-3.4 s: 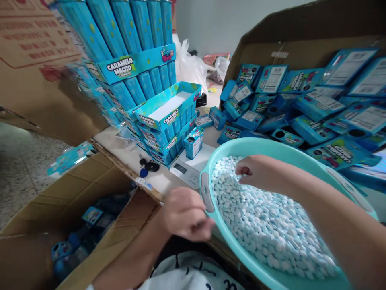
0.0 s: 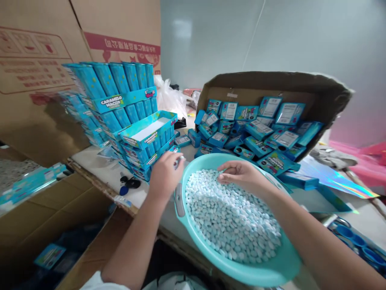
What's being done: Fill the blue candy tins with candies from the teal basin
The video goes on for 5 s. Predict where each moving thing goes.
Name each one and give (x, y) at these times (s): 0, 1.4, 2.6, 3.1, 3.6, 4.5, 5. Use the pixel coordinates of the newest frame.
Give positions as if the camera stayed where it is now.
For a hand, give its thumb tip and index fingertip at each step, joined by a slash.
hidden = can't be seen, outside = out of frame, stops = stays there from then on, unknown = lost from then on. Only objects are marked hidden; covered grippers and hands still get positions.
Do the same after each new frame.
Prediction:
blue candy tin: (174, 151) (174, 151) (165, 99) (159, 108) (162, 113) (162, 108) (162, 108)
blue candy tin: (204, 151) (204, 151) hidden hidden hidden hidden (192, 145)
left hand: (185, 160)/(186, 157) (193, 163)/(201, 155) (140, 121)/(129, 98) (137, 145)/(139, 141) (140, 144)/(140, 142) unknown
right hand: (218, 178)/(217, 172) (215, 183)/(219, 183) (151, 108)/(159, 91) (151, 103)/(153, 101) (153, 117)/(160, 113) (224, 226)/(217, 196) (223, 224)/(205, 186)

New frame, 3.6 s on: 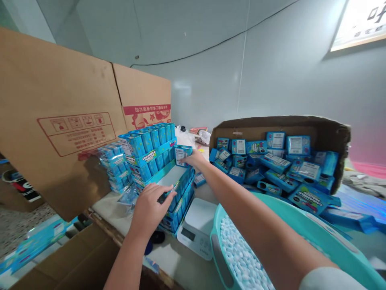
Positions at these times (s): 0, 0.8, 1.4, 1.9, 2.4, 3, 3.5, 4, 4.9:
blue candy tin: hidden hidden (218, 184) (257, 203) (248, 199) (249, 198) (248, 195) (255, 213) (255, 218)
handful of white and blue candies: hidden hidden hidden hidden hidden hidden hidden (286, 216) (271, 205)
right hand: (177, 161)/(182, 156) outside/(262, 250) outside/(242, 235) (273, 214)/(259, 185) (254, 217)/(250, 220) (239, 214)/(232, 219) unknown

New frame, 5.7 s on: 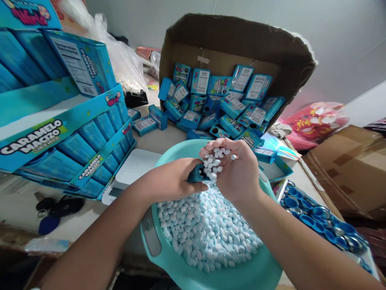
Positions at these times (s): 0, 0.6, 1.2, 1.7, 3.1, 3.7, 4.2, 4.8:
blue candy tin: (197, 173) (197, 173) (199, 163) (195, 166) (191, 147) (195, 153) (197, 172) (195, 171)
handful of white and blue candies: (215, 162) (209, 167) (212, 159) hidden hidden hidden hidden hidden
handful of white and blue candies: hidden hidden hidden hidden hidden (205, 190) (213, 154) (207, 159)
left hand: (208, 187)/(210, 169) (208, 186)/(211, 164) (210, 174)/(211, 158) (208, 178)/(211, 159) (200, 155)/(196, 138) (201, 163)/(200, 147) (205, 185)/(203, 174) (207, 183)/(208, 166)
right hand: (225, 140)/(218, 145) (221, 132)/(204, 142) (226, 142)/(217, 142) (206, 160)/(200, 165) (193, 203)/(186, 172) (195, 199)/(192, 197) (211, 134)/(214, 139) (215, 136)/(212, 146)

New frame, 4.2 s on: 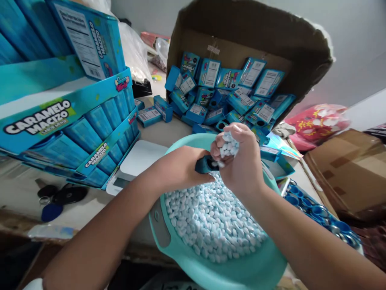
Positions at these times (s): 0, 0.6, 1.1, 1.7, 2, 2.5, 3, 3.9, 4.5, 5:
blue candy tin: (206, 164) (205, 163) (206, 162) (208, 145) (209, 148) (210, 150) (209, 146) (197, 134) (202, 140) (204, 157)
handful of white and blue candies: (228, 147) (222, 151) (224, 158) (214, 142) (213, 146) hidden hidden hidden hidden hidden
left hand: (215, 178)/(213, 167) (217, 176)/(218, 159) (218, 176)/(224, 151) (219, 157)/(213, 138) (219, 158)/(214, 138) (224, 160)/(219, 142) (222, 158)/(214, 136) (206, 134)/(196, 117) (209, 149)/(204, 131) (214, 169)/(218, 150)
right hand: (228, 125)/(229, 130) (233, 127)/(228, 138) (249, 119)/(232, 137) (235, 131)/(227, 122) (222, 141)/(214, 141) (223, 146)/(220, 145) (228, 133)/(226, 131) (199, 193)/(195, 177) (203, 190)/(203, 190) (214, 152)/(212, 149)

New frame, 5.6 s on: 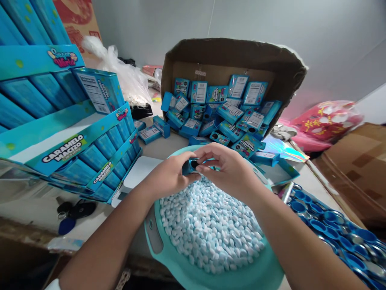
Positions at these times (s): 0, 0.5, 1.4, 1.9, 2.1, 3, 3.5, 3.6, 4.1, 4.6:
blue candy tin: (192, 166) (186, 153) (190, 165) (191, 168) (191, 166) (189, 150) (192, 169) (191, 170) (193, 163) (134, 148)
left hand: (202, 175)/(204, 159) (193, 154)/(188, 141) (199, 173)/(199, 157) (201, 179)/(204, 163) (203, 177)/(203, 163) (196, 157)/(191, 141) (200, 176)/(202, 163) (201, 179)/(204, 167) (204, 172)/(204, 154) (140, 150)/(120, 143)
right hand: (201, 166)/(194, 158) (191, 215)/(184, 197) (197, 162)/(195, 158) (196, 168)/(194, 158) (197, 168)/(195, 153) (191, 214)/(190, 214) (202, 163)/(197, 164) (199, 168)/(193, 169) (204, 157)/(200, 152) (169, 204)/(163, 186)

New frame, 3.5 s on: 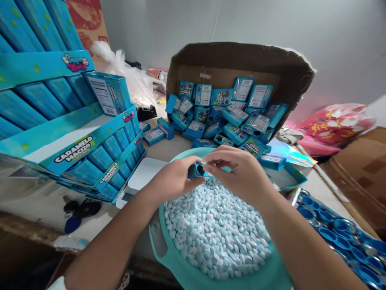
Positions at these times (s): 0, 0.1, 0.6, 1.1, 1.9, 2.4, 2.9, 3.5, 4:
blue candy tin: (197, 171) (195, 172) (198, 165) (140, 149) (145, 164) stops
left hand: (205, 179)/(207, 165) (206, 182)/(209, 169) (209, 174)/(209, 157) (146, 151)/(127, 144) (73, 184)/(54, 168) (194, 253)/(187, 244) (187, 240)/(193, 237) (193, 238)/(192, 243) (151, 189)/(157, 190)
right hand: (207, 165)/(203, 166) (204, 170)/(198, 172) (209, 160)/(206, 154) (174, 205)/(168, 188) (180, 211)/(178, 202) (194, 213)/(194, 213) (192, 213)/(195, 217) (197, 202)/(198, 204) (196, 195)/(196, 198)

